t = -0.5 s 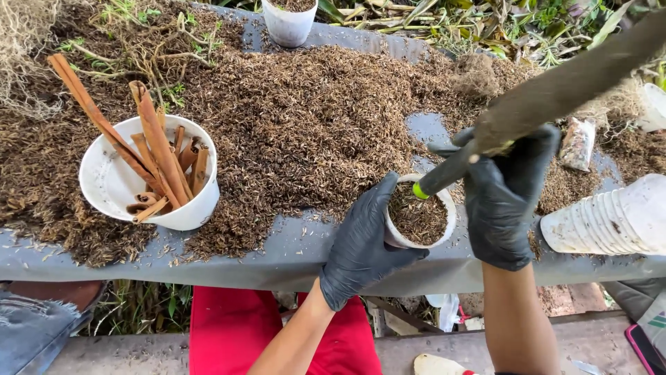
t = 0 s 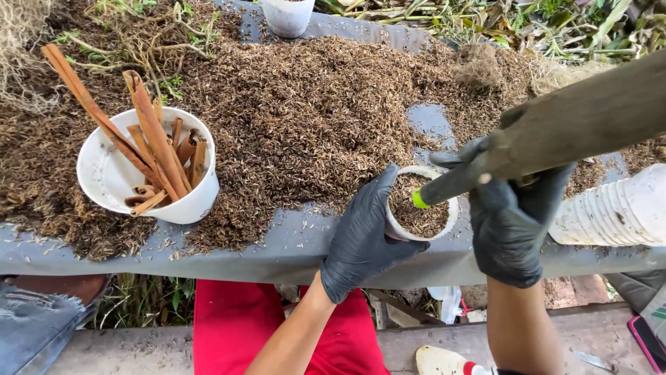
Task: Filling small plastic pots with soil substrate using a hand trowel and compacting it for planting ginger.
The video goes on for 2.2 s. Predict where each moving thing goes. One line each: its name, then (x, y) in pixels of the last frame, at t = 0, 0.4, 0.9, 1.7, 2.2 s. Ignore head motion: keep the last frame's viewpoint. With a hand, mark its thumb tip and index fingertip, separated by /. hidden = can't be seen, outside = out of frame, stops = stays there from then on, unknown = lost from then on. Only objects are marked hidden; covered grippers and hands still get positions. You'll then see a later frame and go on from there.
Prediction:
wooden stick with green tip: (541, 133) (518, 109) (518, 119) (547, 134) (544, 116)
right hand: (468, 165)/(520, 126) (459, 150)/(489, 118) (443, 171)/(495, 125) (470, 181)/(530, 124) (470, 163)/(531, 119)

